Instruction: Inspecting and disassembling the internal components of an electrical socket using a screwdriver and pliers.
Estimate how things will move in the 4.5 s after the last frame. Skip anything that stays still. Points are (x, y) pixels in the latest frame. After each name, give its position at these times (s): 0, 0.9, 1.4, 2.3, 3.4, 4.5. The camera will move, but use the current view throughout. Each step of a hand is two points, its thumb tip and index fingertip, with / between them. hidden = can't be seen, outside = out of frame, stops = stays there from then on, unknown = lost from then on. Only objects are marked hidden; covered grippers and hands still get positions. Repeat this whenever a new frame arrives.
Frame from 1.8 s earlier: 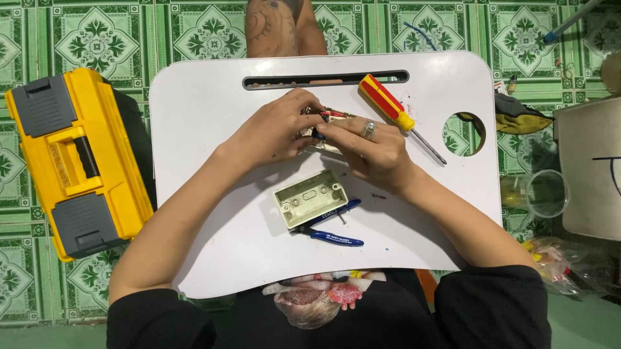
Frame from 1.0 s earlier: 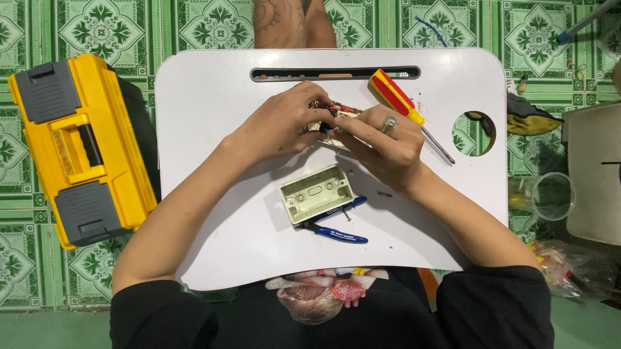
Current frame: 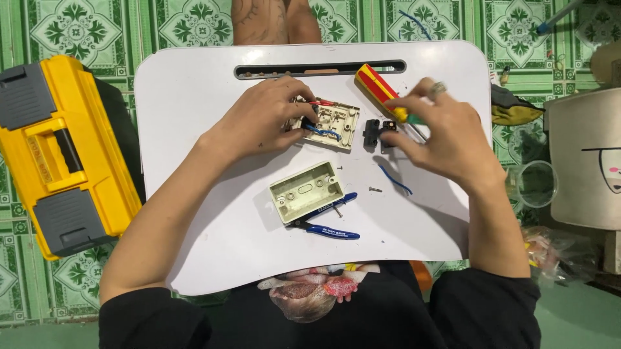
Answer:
cream socket faceplate with wires: (326, 124) (326, 122) (328, 118) (360, 118) (359, 115) (354, 109)
small green screwdriver: (415, 121) (381, 139) (385, 139) (396, 162) (379, 161) (373, 142)
black socket module: (371, 134) (368, 136) (366, 119) (373, 135) (361, 126) (350, 119)
left hand: (305, 131)/(313, 121) (304, 131)/(310, 123) (308, 132)/(318, 120) (337, 139)/(340, 158) (333, 139)/(342, 150) (339, 124)/(356, 96)
right hand: (381, 140)/(388, 104) (380, 149)/(362, 124) (380, 129)/(364, 122) (374, 142)/(364, 132) (364, 139)/(358, 126) (352, 136)/(351, 101)

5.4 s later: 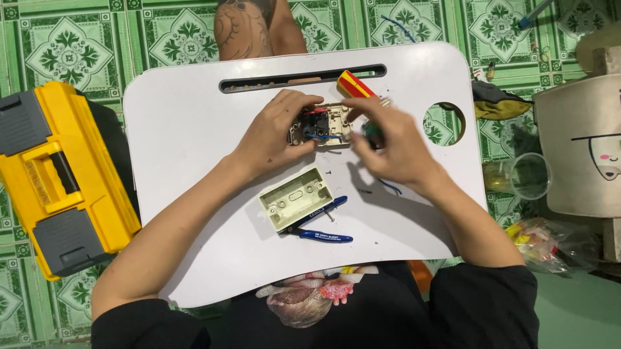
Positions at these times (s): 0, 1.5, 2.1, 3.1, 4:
large yellow and red screwdriver: (367, 98) (367, 98) (375, 106) (382, 113) (416, 107)
small green screwdriver: (373, 135) (356, 171) stops
left hand: (317, 139)/(322, 100) (318, 139)/(323, 98) (317, 138)/(326, 103) (322, 140)/(313, 105) (334, 160)/(327, 143)
right hand: (351, 138)/(339, 103) (377, 120)/(397, 81) (384, 127)/(383, 98) (369, 131)/(374, 105) (393, 124)/(406, 99)

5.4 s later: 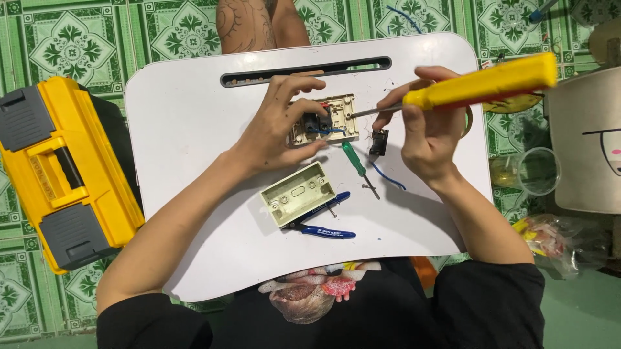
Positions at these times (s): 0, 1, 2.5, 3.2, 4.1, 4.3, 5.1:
large yellow and red screwdriver: (451, 92) (381, 93) (374, 109) (375, 104) (365, 110) (361, 107) (372, 101)
left hand: (329, 140)/(322, 114) (320, 136)/(325, 121) stops
right hand: (407, 103)/(416, 76) (347, 122)/(341, 101) (333, 132)/(339, 118) (339, 127)/(337, 119) (335, 128)/(339, 121) (337, 128)/(334, 116) (336, 126)/(342, 117)

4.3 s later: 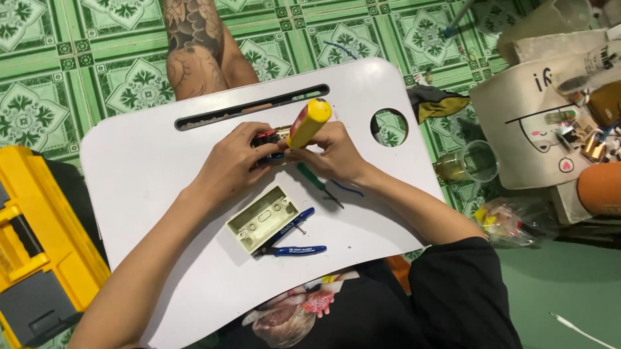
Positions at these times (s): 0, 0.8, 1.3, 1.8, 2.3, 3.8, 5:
large yellow and red screwdriver: (304, 130) (320, 124) (283, 147) (290, 131) (299, 131) (325, 128) (277, 124)
small green screwdriver: (317, 182) (317, 182) (317, 182) (317, 182) (317, 182) (317, 182) (340, 131)
right hand: (287, 152)/(282, 142) (287, 150)/(290, 141) (282, 152)/(284, 145) (287, 149)/(285, 145) (287, 149)/(290, 139) (344, 144)/(360, 130) (338, 132)/(340, 107)

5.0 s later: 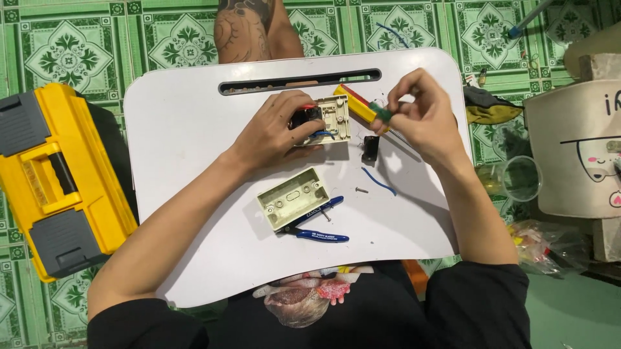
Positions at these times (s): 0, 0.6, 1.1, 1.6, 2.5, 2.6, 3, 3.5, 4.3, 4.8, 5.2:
cream socket faceplate with wires: (319, 121) (321, 116) (320, 115) (320, 115) (319, 113) (319, 113) (318, 113) (318, 114) (317, 108) (316, 121) (314, 124)
large yellow and red screwdriver: (371, 115) (371, 115) (371, 115) (371, 115) (371, 115) (371, 115) (371, 115) (371, 115) (371, 115) (389, 90) (377, 99)
small green screwdriver: (391, 122) (366, 119) (355, 128) (353, 129) (352, 128) (350, 129) (342, 127) (343, 127) (340, 164) stops
black socket module: (313, 115) (315, 112) (315, 111) (315, 111) (314, 110) (314, 110) (314, 110) (313, 110) (309, 102) (311, 114) (312, 117)
left hand: (323, 145)/(322, 123) (324, 141)/(321, 122) (325, 139)/(319, 122) (325, 139)/(321, 121) (324, 138)/(319, 121) (324, 138)/(319, 121) (323, 139)/(319, 120) (323, 140)/(320, 121) (320, 128)/(318, 104) (319, 143)/(317, 117) (314, 139)/(318, 122)
right hand: (389, 122)/(398, 97) (372, 126)/(358, 116) (356, 127)/(351, 123) (354, 129)/(350, 122) (353, 128)/(350, 121) (353, 126)/(350, 123) (350, 127)/(348, 125) (346, 124)/(348, 123) (336, 169)/(342, 157) (380, 105)/(390, 84) (383, 116)/(379, 92)

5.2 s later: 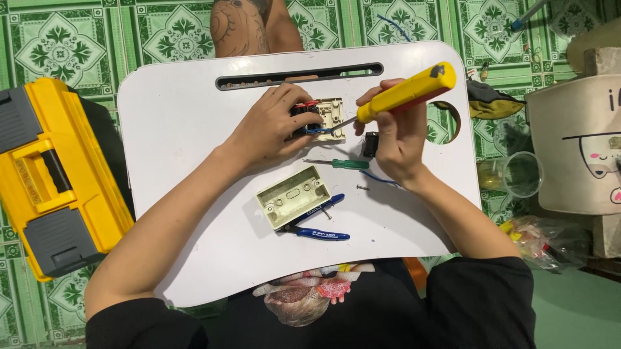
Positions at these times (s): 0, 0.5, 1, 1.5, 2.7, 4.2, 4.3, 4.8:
large yellow and red screwdriver: (390, 101) (372, 101) (353, 112) (353, 128) (359, 109) (359, 111) (360, 115) (355, 108)
right hand: (387, 113)/(382, 88) (362, 113)/(362, 88) (333, 128)/(332, 108) (334, 138)/(334, 115) (335, 130)/(328, 111) (331, 135)/(333, 112) (332, 134)/(331, 109) (331, 133)/(331, 115)

